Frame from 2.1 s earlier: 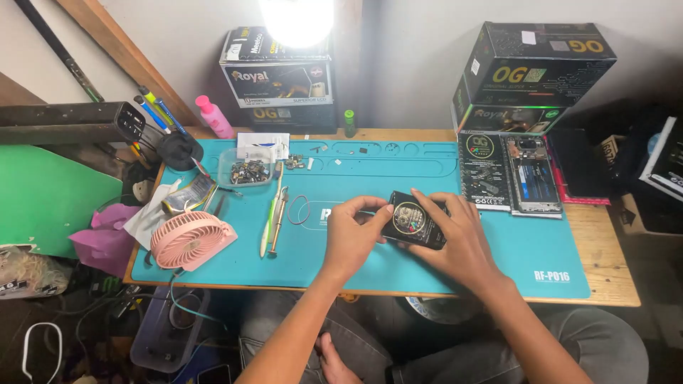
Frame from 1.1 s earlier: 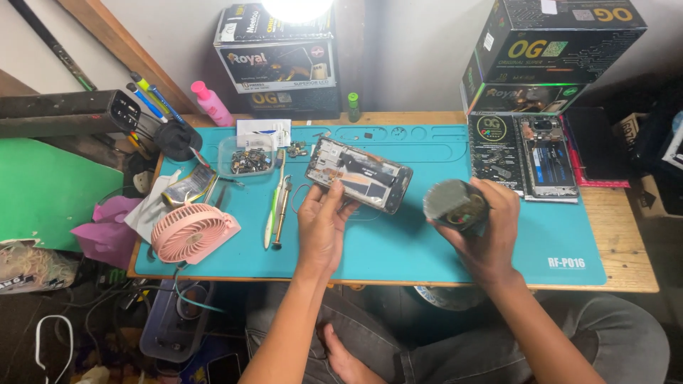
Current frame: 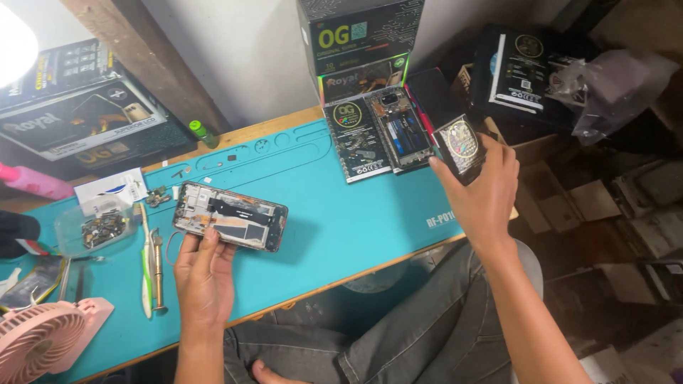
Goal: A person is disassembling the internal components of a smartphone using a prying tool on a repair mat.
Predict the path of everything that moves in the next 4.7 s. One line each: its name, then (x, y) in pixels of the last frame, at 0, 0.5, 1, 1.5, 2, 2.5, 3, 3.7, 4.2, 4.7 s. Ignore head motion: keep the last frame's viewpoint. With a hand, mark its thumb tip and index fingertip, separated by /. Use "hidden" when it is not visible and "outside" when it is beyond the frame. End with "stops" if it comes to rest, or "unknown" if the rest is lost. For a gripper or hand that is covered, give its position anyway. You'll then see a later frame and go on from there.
opened smartphone frame: (231, 217) (251, 217) (264, 195) (274, 184) (288, 177) (291, 174) (288, 174) (289, 177) (285, 177) (284, 169)
black OG packaging sleeve: (461, 148) (480, 185) stops
slim metal screwdriver: (158, 272) (158, 272) (160, 267) (161, 261) (163, 256) (268, 235) (272, 242) (289, 243) (291, 243) (295, 228)
left hand: (212, 231)/(209, 209) (231, 220)/(226, 205) (174, 257)/(163, 246) (142, 271)/(154, 260) (167, 257)/(166, 238) (272, 239)/(276, 226) (276, 245)/(282, 234) (291, 245)/(294, 238) (293, 243)/(297, 234) (293, 239)/(297, 229)
right hand: (434, 162)/(477, 137) (393, 169)/(405, 144) (281, 178)/(254, 171) (291, 177)/(265, 167) (305, 172)/(275, 170) (311, 170)/(275, 172) (309, 171)/(272, 174) (310, 172)/(272, 180) (308, 174)/(271, 179) (307, 172)/(282, 156)

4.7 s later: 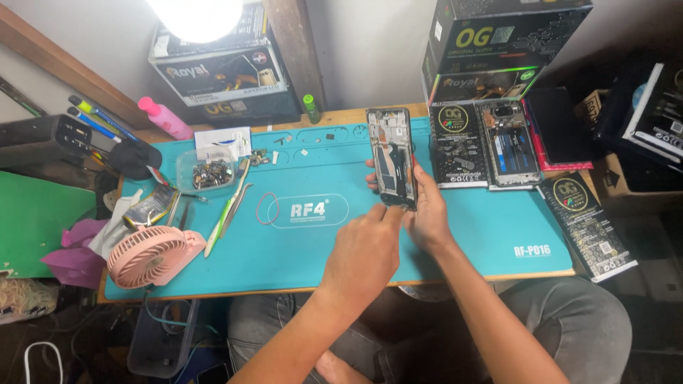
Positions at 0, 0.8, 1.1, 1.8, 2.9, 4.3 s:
slim metal screwdriver: (393, 218) (396, 216) (393, 214) (394, 213) (330, 218) (388, 212)
left hand: (388, 228)/(393, 219) (397, 225)/(395, 210) (395, 220)/(393, 217) (396, 214)/(387, 226) (334, 210)/(336, 214) (385, 221)/(390, 217)
right hand: (416, 167)/(391, 145) (421, 163)/(400, 140) (420, 164)/(396, 142) (420, 163)/(397, 140) (431, 158)/(392, 145) (422, 167)/(388, 148)

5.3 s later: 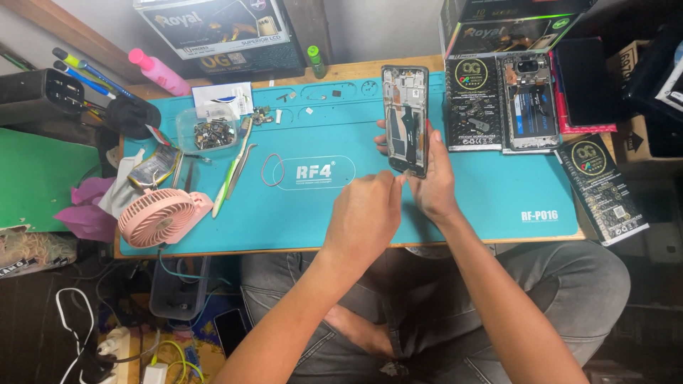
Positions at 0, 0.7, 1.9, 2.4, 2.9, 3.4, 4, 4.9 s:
slim metal screwdriver: (397, 180) (397, 180) (403, 173) (416, 166) (337, 171) (371, 189) (387, 191) (399, 183)
left hand: (398, 183)/(389, 194) (397, 180)/(389, 189) (412, 175)/(409, 169) (413, 176)/(409, 167) (341, 178)/(341, 176) (370, 196)/(375, 184) (389, 192)/(391, 190) (396, 188)/(388, 200)
right hand: (436, 131)/(396, 110) (436, 131)/(399, 108) (448, 129)/(404, 109) (447, 132)/(409, 105) (437, 129)/(404, 106) (436, 130)/(412, 105) (435, 131)/(411, 103) (433, 132)/(405, 107)

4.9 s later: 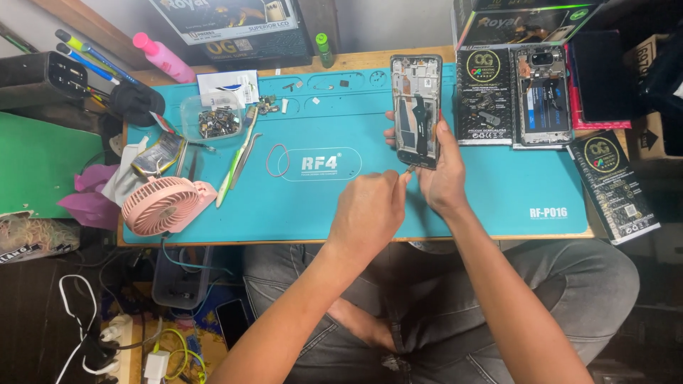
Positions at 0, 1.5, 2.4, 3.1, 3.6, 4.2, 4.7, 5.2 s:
opened smartphone frame: (416, 111) (416, 113) (418, 114) (439, 111) (433, 112) (425, 112) (415, 114) (420, 110)
slim metal screwdriver: (403, 177) (395, 182) (394, 180) (394, 175) (361, 167) (388, 179) (401, 170) (401, 169)
left hand: (400, 182)/(391, 194) (405, 189)/(395, 174) (398, 187)/(394, 184) (394, 182)/(395, 178) (359, 173)/(359, 169) (390, 179)/(394, 176) (393, 179)/(397, 172) (400, 169)/(388, 186)
right hand: (440, 125)/(411, 99) (442, 123)/(411, 100) (443, 122)/(413, 98) (462, 122)/(442, 92) (459, 122)/(434, 93) (457, 120)/(427, 94) (445, 124)/(410, 101) (445, 121)/(409, 101)

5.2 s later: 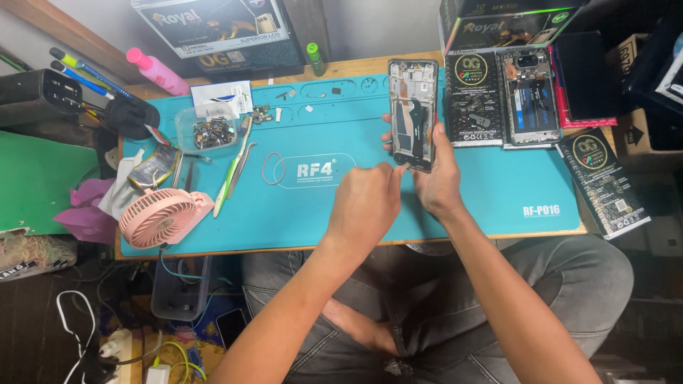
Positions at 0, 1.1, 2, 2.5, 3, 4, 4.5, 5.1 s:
opened smartphone frame: (413, 114) (414, 116) (415, 115) (418, 115) (416, 112) (415, 115) (395, 140) (417, 117)
slim metal screwdriver: (397, 173) (392, 173) (393, 172) (369, 176) (404, 162) (337, 165) (320, 166) (373, 186)
left hand: (395, 173)/(385, 190) (390, 178)/(389, 170) (395, 179)/(389, 175) (369, 184)/(369, 163) (408, 163)/(408, 160) (338, 175)/(338, 171) (312, 179)/(319, 162) (374, 189)/(379, 179)
right hand: (438, 125)/(403, 106) (440, 125)/(406, 105) (440, 125)/(406, 105) (440, 123)/(407, 104) (439, 125)/(408, 103) (442, 120)/(410, 101) (428, 133)/(412, 119) (446, 122)/(420, 105)

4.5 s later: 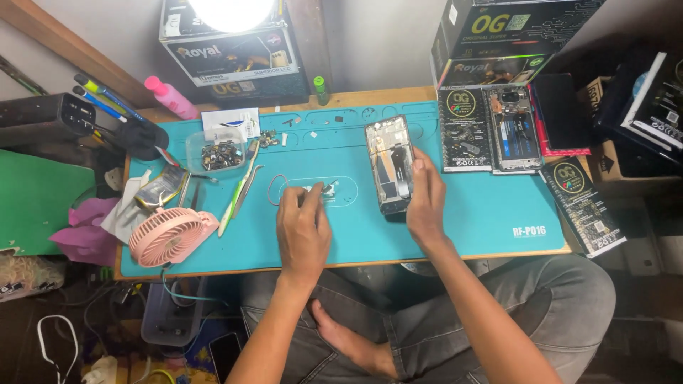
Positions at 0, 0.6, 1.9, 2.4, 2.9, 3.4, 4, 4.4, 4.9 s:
opened smartphone frame: (392, 166) (411, 146) (406, 146) (406, 148) (405, 148) (401, 137) (401, 141) stops
slim metal screwdriver: (322, 190) (373, 209) (379, 207) (383, 204) (385, 201) (384, 194) (381, 200) (373, 200) (327, 208)
left hand: (314, 201)/(321, 186) (373, 211)/(379, 202) (381, 212)/(378, 219) (381, 204)/(377, 213) (380, 202)/(376, 214) (383, 196)/(376, 205) (386, 201)/(380, 194) (376, 206)/(372, 203) (328, 209)/(331, 210)
right hand: (423, 161)/(407, 147) (438, 151)/(414, 135) (429, 156)/(406, 133) (430, 160)/(407, 136) (429, 161)/(407, 136) (423, 148)/(401, 123) (424, 152)/(402, 129) stops

